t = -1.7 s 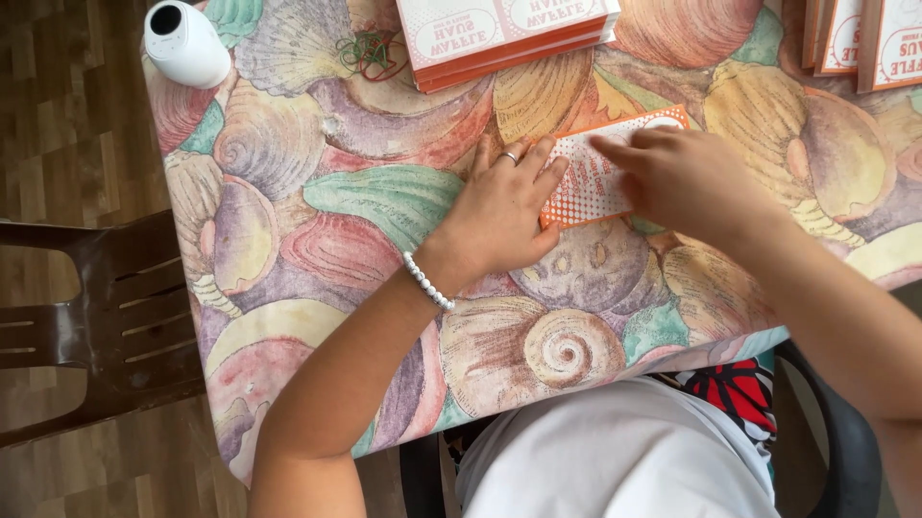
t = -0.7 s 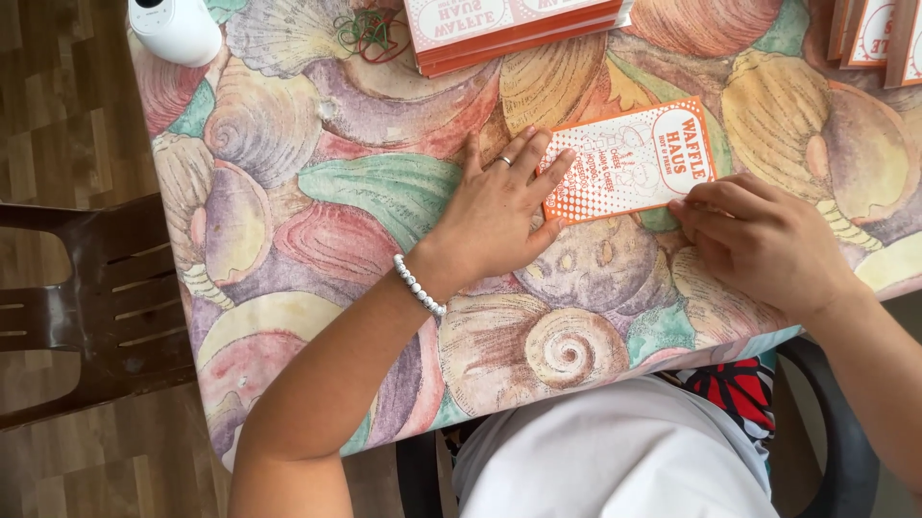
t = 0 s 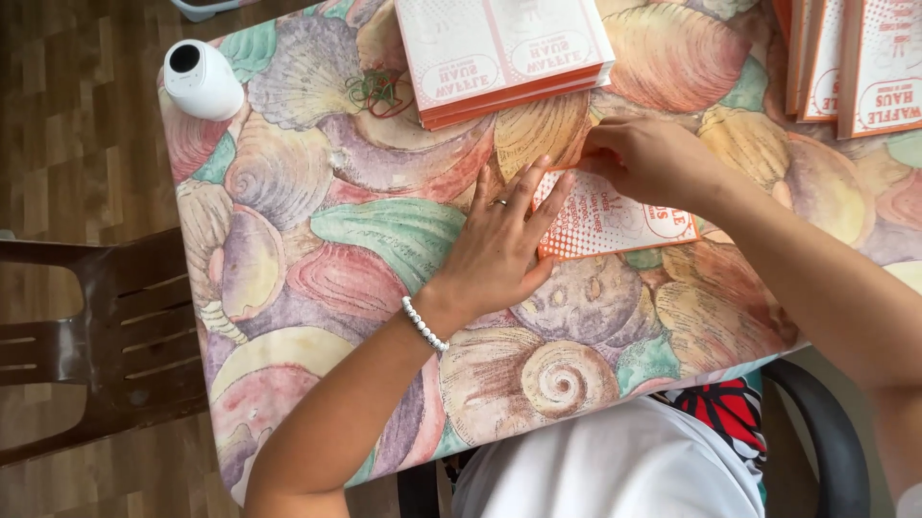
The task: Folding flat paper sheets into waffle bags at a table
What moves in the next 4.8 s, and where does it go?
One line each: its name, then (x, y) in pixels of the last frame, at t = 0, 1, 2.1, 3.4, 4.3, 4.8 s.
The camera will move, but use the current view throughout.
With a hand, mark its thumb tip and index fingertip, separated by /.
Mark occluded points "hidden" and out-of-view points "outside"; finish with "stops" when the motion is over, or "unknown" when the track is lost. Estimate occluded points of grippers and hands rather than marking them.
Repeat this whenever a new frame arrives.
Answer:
orange and white Waffle Haus paper bag: (617, 209) (893, 66) stops
printed Waffle Haus paper sheet: (500, 36) (499, 28) (489, 11) stops
left hand: (554, 257)/(572, 179) (463, 112)/(460, 81) (449, 79)/(420, 72) (437, 73)/(432, 67) (435, 77)/(431, 74) (430, 76)/(415, 56)
right hand: (586, 160)/(590, 157) (616, 47)/(627, 17) (482, 60)/(483, 31) (472, 88)/(467, 79) (471, 77)/(468, 74) (466, 74)/(463, 72)

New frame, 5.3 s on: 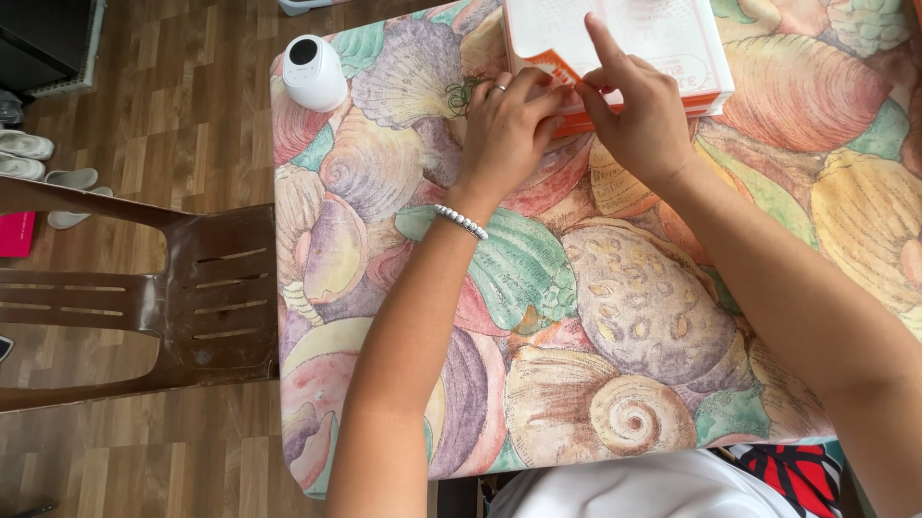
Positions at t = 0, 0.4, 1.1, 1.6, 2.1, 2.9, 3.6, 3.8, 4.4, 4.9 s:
printed Waffle Haus paper sheet: (615, 36) (611, 50) (582, 66) (579, 65) (681, 75) (711, 146) (713, 144) (710, 136) stops
left hand: (556, 111)/(573, 95) (555, 119)/(566, 106) (494, 59)/(475, 114) (491, 76)/(491, 81) (575, 104)/(569, 79) (587, 135)/(583, 163) (597, 141)/(603, 138) (590, 144)/(579, 117) (595, 151)/(595, 134) (589, 150)/(596, 155)
right hand: (586, 84)/(597, 19) (583, 101)/(583, 50) (650, 2)/outside outside (777, 77)/(792, 50) (798, 141)/(847, 73) (785, 150)/(804, 119) (787, 146)/(808, 123) (782, 143)/(809, 122) (781, 145)/(803, 126)

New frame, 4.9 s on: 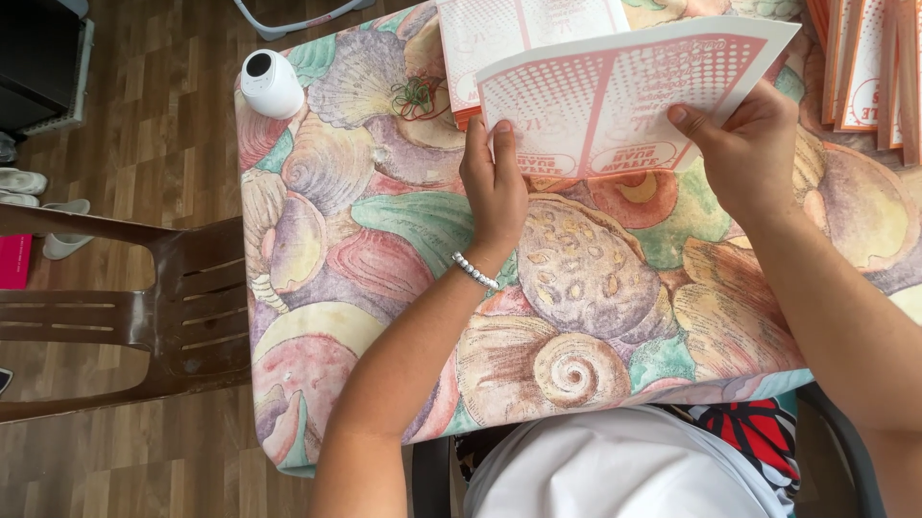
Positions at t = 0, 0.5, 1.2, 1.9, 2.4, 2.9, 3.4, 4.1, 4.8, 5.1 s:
printed Waffle Haus paper sheet: (605, 108) (606, 110) (593, 207) (614, 264) stops
left hand: (500, 127)/(510, 132) (503, 130)/(508, 128) (522, 218)/(537, 220) (518, 209)/(526, 203) (521, 210)/(527, 204) (518, 210)/(524, 211) (537, 212)/(523, 221) (533, 207)/(521, 222) (539, 235)/(557, 201) (541, 242)/(554, 208)
right hand: (671, 111)/(687, 92) (688, 81)/outside (609, 113)/(621, 123) (570, 203)/(574, 203) (569, 198)/(559, 192) (586, 204)/(568, 205) (590, 218)/(567, 210) (589, 218)/(562, 209) (594, 216)/(586, 218) (609, 214)/(583, 203)

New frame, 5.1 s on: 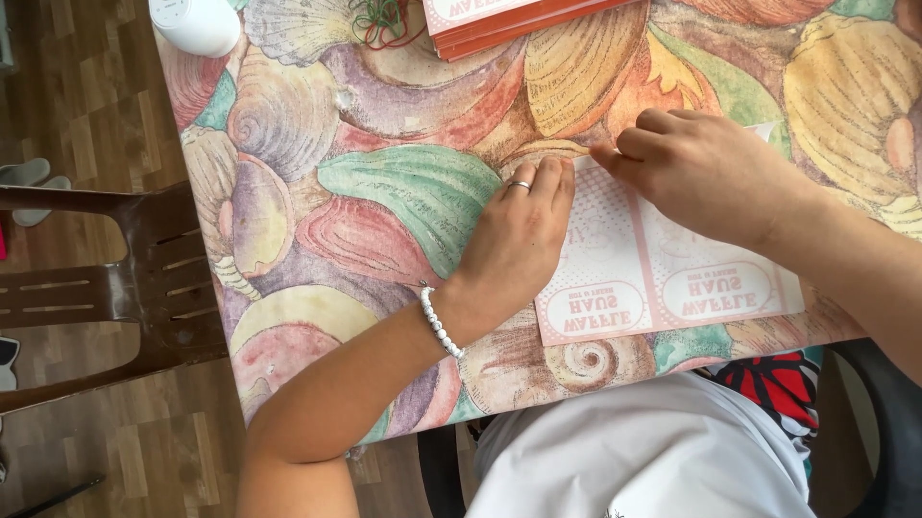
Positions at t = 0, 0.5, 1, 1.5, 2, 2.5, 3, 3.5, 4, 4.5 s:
printed Waffle Haus paper sheet: (647, 237) (656, 239) (659, 234) (655, 238) (654, 239) (653, 236) (649, 236) (650, 239) (652, 236) (666, 232)
left hand: (551, 205)/(569, 161) (555, 195)/(577, 163) (572, 190)/(604, 158) (574, 188)/(626, 149) (601, 193)/(621, 151) (614, 184)/(660, 140) (620, 185)/(655, 145) (560, 190)/(561, 184) (596, 147)/(616, 149) (680, 192)/(654, 158)
right hand: (638, 163)/(604, 150) (659, 160)/(648, 162) (693, 155)/(671, 153) (728, 141)/(663, 140) (757, 141)/(702, 133) (751, 134)/(707, 134) (724, 150)/(688, 139) (619, 176)/(600, 181) (758, 135)/(735, 151) (861, 80)/(852, 77)

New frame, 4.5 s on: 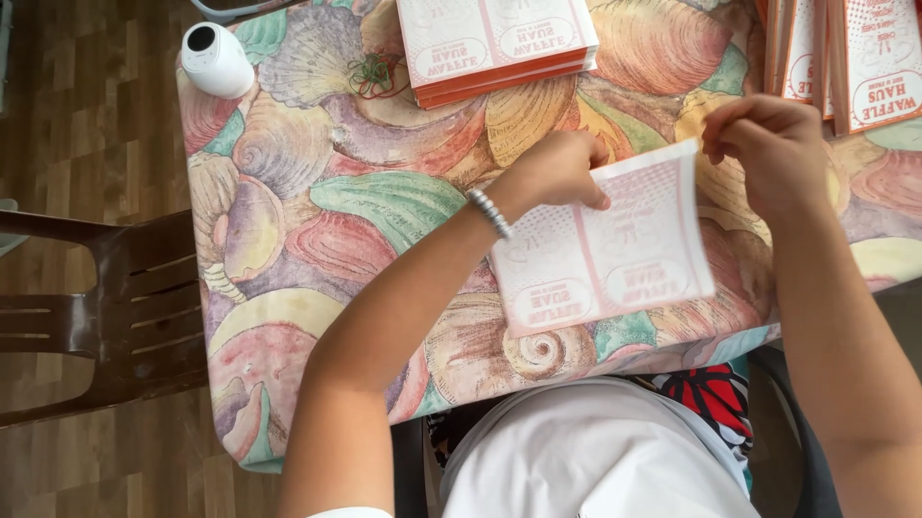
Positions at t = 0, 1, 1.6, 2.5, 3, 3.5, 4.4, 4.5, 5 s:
printed Waffle Haus paper sheet: (598, 242) (625, 137) (596, 201) (585, 251) stops
left hand: (605, 210)/(582, 181) (568, 154)/(553, 167) (580, 238)/(573, 208) (517, 238)/(489, 194) (517, 236)/(485, 188) (516, 232)/(490, 190) (515, 232)/(488, 185) (517, 232)/(479, 191) (517, 236)/(489, 162)
right hand: (717, 131)/(709, 127) (668, 76)/(684, 20) (562, 58)/(560, 76) (503, 183)/(500, 174) (505, 184)/(500, 178) (531, 186)/(535, 192) (535, 195)/(509, 188) stops

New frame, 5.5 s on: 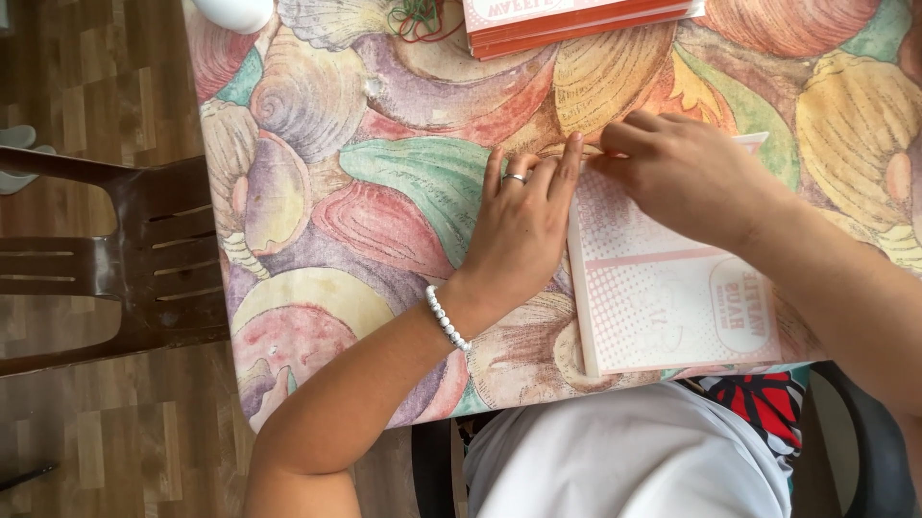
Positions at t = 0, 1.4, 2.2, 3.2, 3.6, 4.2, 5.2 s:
printed Waffle Haus paper sheet: (671, 255) (677, 258) (680, 259) (673, 256) (678, 256) (699, 138) (658, 171)
left hand: (559, 198)/(577, 134) (571, 205)/(604, 157) (586, 200)/(629, 155) (589, 186)/(606, 168) (591, 177)/(584, 159) (583, 120)/(579, 99) (559, 126)/(551, 107)
right hand: (616, 178)/(593, 166) (749, 160)/(654, 146) (737, 162)/(652, 149) (705, 151)/(673, 161) (744, 141)/(722, 147) (759, 121)/(762, 69) (747, 158)/(725, 151)

